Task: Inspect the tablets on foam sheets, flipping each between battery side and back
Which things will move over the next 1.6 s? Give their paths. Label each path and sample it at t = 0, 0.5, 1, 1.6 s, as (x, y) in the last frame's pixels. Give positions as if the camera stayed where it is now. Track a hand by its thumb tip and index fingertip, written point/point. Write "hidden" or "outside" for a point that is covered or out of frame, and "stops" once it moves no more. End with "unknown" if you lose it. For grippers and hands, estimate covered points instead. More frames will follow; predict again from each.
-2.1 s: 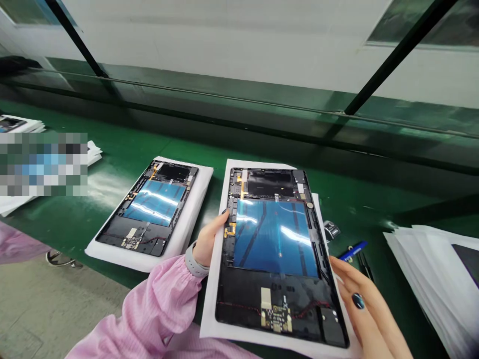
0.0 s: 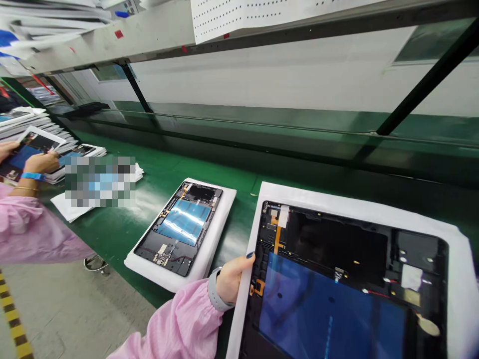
open tablet with blue battery on foam sheet: (341, 314) (326, 303) (314, 303) (312, 301)
left hand: (253, 253)/(259, 275) (259, 252)/(276, 270) (276, 244)/(285, 231) (277, 240)/(284, 229)

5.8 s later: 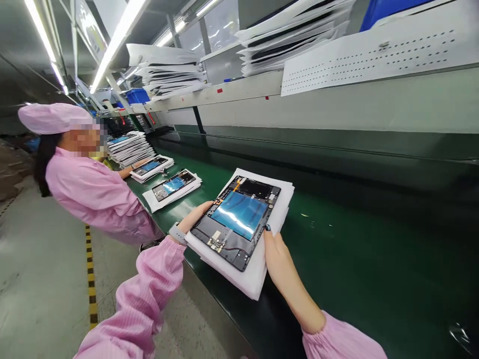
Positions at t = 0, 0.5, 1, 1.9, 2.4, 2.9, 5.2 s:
gray-backed tablet on foam sheet: hidden hidden hidden hidden outside (423, 283) (361, 288)
right hand: (267, 226)/(259, 225) (396, 335)/(368, 309) unknown

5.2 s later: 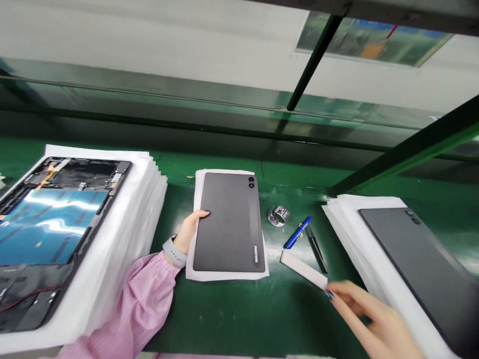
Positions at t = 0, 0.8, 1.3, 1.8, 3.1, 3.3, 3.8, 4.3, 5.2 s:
small yellow ring scrap: hidden (301, 234) (301, 234) (301, 234) (301, 234) (301, 234) (302, 233) (301, 231) (317, 190)
right hand: (320, 280)/(314, 280) (302, 204)/(302, 203) (301, 207)/(300, 212) (305, 209)/(301, 212) (308, 229)/(304, 233) (308, 231)/(302, 232) (309, 235)/(306, 240) (305, 228)/(301, 233) (319, 196)/(315, 190)

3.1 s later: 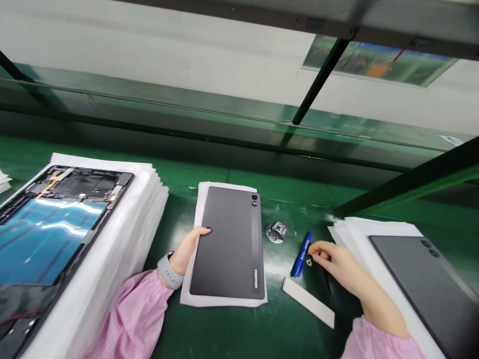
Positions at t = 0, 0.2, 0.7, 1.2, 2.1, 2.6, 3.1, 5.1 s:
small yellow ring scrap: (308, 262) (308, 262) (306, 259) (305, 256) (323, 212) hidden hidden hidden
right hand: (312, 253)/(308, 257) (313, 256)/(306, 256) (313, 260)/(310, 265) (310, 252)/(305, 257) (326, 218)/(321, 210) (303, 218)/(302, 219) (299, 220)/(296, 220) outside

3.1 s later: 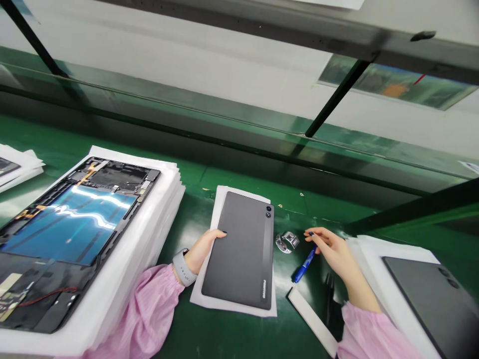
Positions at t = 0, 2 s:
right hand: (310, 232)/(307, 232) outside

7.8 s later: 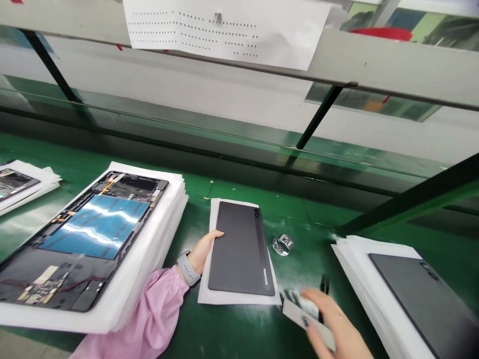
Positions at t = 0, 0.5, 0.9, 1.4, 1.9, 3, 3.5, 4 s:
gray-backed tablet on foam sheet: (239, 246) (239, 248) (239, 247) (244, 251) (248, 266) (253, 253) (256, 258) (258, 259)
flat white strip: (305, 321) (312, 308) (316, 299) (321, 287) stops
shiny curled label film: (282, 245) (282, 245) (284, 244) (302, 244) stops
left hand: (224, 235)/(233, 240) (224, 235)/(233, 239) (224, 236)/(234, 240) (224, 241)/(233, 245) (229, 234)/(240, 242) (223, 243)/(237, 245) (229, 245)/(237, 247) (223, 251)/(256, 263)
right hand: (304, 324)/(295, 300) (307, 267)/(305, 257) (291, 248)/(286, 234) (279, 250)/(274, 258) (276, 253)/(269, 250) (289, 245)/(276, 239) (283, 263)/(280, 256) (261, 263)/(255, 253)

